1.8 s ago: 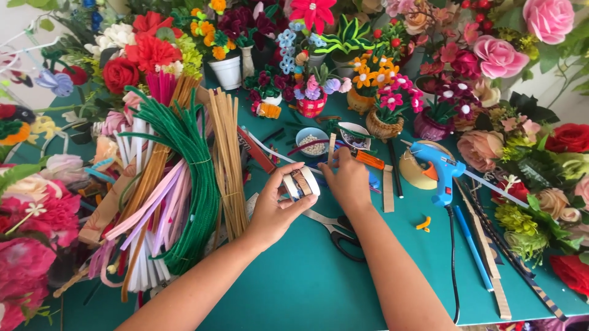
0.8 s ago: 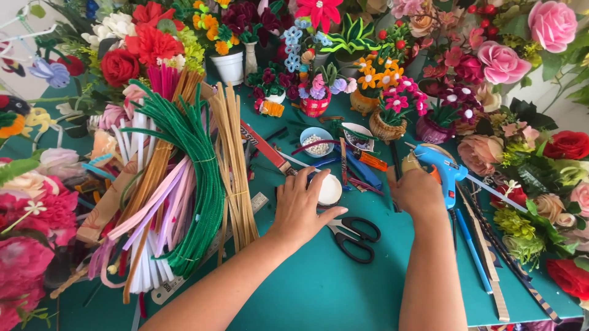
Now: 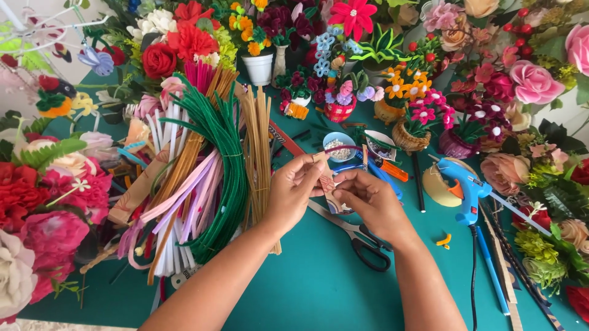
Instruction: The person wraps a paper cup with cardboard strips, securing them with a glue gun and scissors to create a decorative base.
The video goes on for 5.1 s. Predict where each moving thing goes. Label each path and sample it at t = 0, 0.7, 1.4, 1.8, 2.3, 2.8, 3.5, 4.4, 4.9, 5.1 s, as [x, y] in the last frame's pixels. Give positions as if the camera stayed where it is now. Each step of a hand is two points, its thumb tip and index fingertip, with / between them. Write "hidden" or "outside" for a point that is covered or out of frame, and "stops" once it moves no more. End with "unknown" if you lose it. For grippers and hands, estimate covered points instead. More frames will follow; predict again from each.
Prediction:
black-handled scissors: [355, 236] [355, 236] [357, 236] [381, 253] [329, 208] [322, 202] stops
wide printed cardboard strip: [327, 179] [325, 172] [297, 144] [286, 132] [278, 129] [280, 132] [283, 136] [283, 136] [291, 140] [296, 142]
left hand: [325, 165]/[327, 161] [329, 177]/[329, 170] [304, 156]/[308, 150] [299, 153]/[294, 134] [289, 147]/[285, 126] [292, 152]/[289, 128] [293, 154]/[288, 131] [292, 153]/[285, 130] [298, 155]/[293, 134] [305, 160]/[299, 138]
right hand: [334, 196]/[329, 181] [338, 189]/[337, 172] [373, 261]/[375, 240] [404, 278]/[395, 264] [317, 222]/[315, 214] [312, 219]/[311, 219] [311, 220]/[320, 228] [310, 219]/[322, 232] [312, 217]/[328, 234] [314, 216]/[323, 227]

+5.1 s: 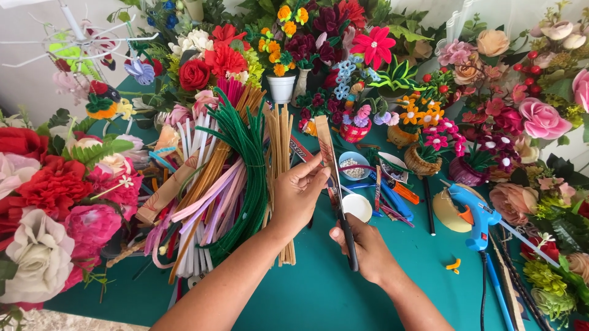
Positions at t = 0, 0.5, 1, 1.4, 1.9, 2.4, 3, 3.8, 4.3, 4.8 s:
wide printed cardboard strip: [327, 156] [323, 159] [323, 166] [321, 168] [324, 175] [327, 177] [326, 182] [331, 189] [334, 193] [335, 194]
left hand: [328, 174]/[323, 154] [317, 162]/[317, 149] [317, 163]/[321, 161] [313, 160]/[316, 156] [317, 163]/[321, 162] [322, 166]/[324, 166] [320, 166]/[323, 168] [321, 165]/[324, 169] [324, 169]/[327, 173] [325, 171]/[329, 175]
right hand: [332, 229]/[338, 241] [330, 230]/[344, 246] stops

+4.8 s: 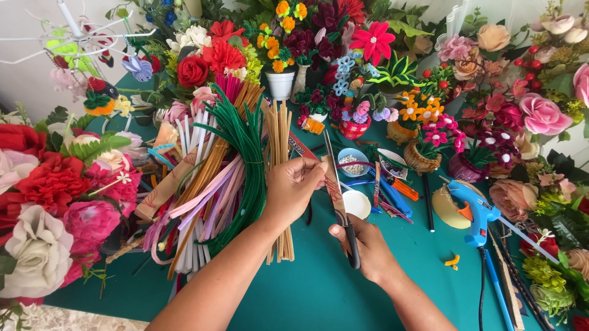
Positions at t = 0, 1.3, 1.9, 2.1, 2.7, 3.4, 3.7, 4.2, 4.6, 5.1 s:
small paper cup wrapped in cardboard: [356, 205] [356, 205] [357, 206] [359, 208] [374, 172] [337, 174] [339, 176] [347, 187] [345, 184] [340, 180]
black-handled scissors: [344, 217] [345, 265] stops
wide printed cardboard strip: [334, 190] [358, 196] [388, 225] [389, 227] [393, 235] [390, 234] [395, 232] [411, 224] stops
narrow cardboard strip with red and dark print: [376, 185] [376, 185] [376, 185] [376, 185] [376, 185] [376, 185] [376, 185] [379, 177] [391, 164] [347, 180]
left hand: [324, 167]/[328, 172] [343, 184]/[345, 185] [349, 221]/[354, 215] [353, 213]/[357, 213] [359, 191]/[353, 154] [334, 170]/[332, 147] [340, 177]/[335, 150] [355, 195]/[350, 164] [353, 189]/[345, 157] [332, 171]/[340, 154]
right hand: [330, 226]/[344, 244] [349, 219]/[364, 195] [388, 233]/[392, 226] [365, 236]/[364, 204] [371, 189]/[388, 163] [371, 234]/[380, 230] [370, 227]/[379, 229] [369, 189]/[381, 184] [400, 182]/[396, 171] [362, 194]/[357, 189]

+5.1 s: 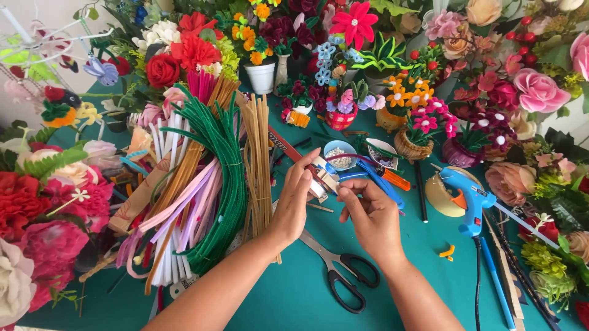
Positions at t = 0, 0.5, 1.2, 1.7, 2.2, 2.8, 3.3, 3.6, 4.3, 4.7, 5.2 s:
small paper cup wrapped in cardboard: [321, 178] [322, 178] [320, 176] [314, 176] [316, 179] [321, 179] [329, 183] [329, 184] [322, 186] [322, 186] [329, 191]
wide printed cardboard strip: [386, 232] [386, 232] [386, 232] [386, 232] [386, 232] [386, 232] [386, 232] [386, 232] [386, 232] [386, 232] [383, 214]
narrow cardboard strip with red and dark print: [327, 178] [323, 179] [321, 181] [313, 178] [317, 182] [318, 188] [322, 201] [321, 201] [324, 189] [325, 191] [340, 209]
left hand: [309, 171]/[320, 150] [307, 173]/[320, 153] [315, 175]/[318, 150] [294, 160]/[305, 152] [296, 162]/[310, 153] [298, 162]/[314, 151] [302, 175]/[321, 159] [303, 177]/[321, 160] [301, 165]/[323, 163] [301, 165]/[318, 162] [311, 172]/[320, 167]
right hand: [346, 191]/[341, 186] [351, 189]/[350, 181] [331, 195]/[329, 191] [334, 192]/[330, 185] [332, 195]/[336, 189] [335, 195]/[340, 174] [342, 202]/[348, 179] [344, 203]/[350, 180] [337, 200]/[341, 186] [365, 202]/[367, 196] [371, 207]/[369, 204]

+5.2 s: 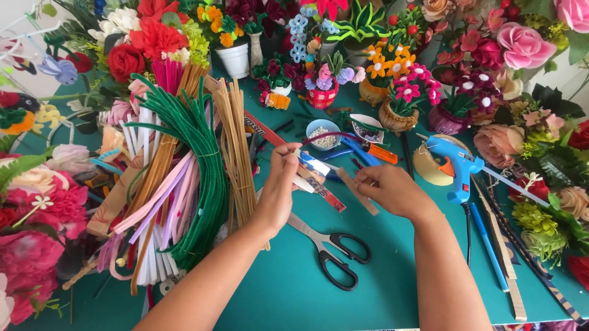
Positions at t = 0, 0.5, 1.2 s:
small paper cup wrapped in cardboard: [309, 174] [320, 179] [310, 197]
wide printed cardboard strip: [357, 191] [334, 164] [333, 159]
narrow cardboard strip with red and dark print: [321, 190] [331, 200] [316, 199]
left hand: [288, 155]/[298, 149] [334, 185]/[319, 166] [323, 180]/[313, 163]
right hand: [357, 185]/[355, 183] [338, 166]/[336, 159] [343, 158]/[345, 154]

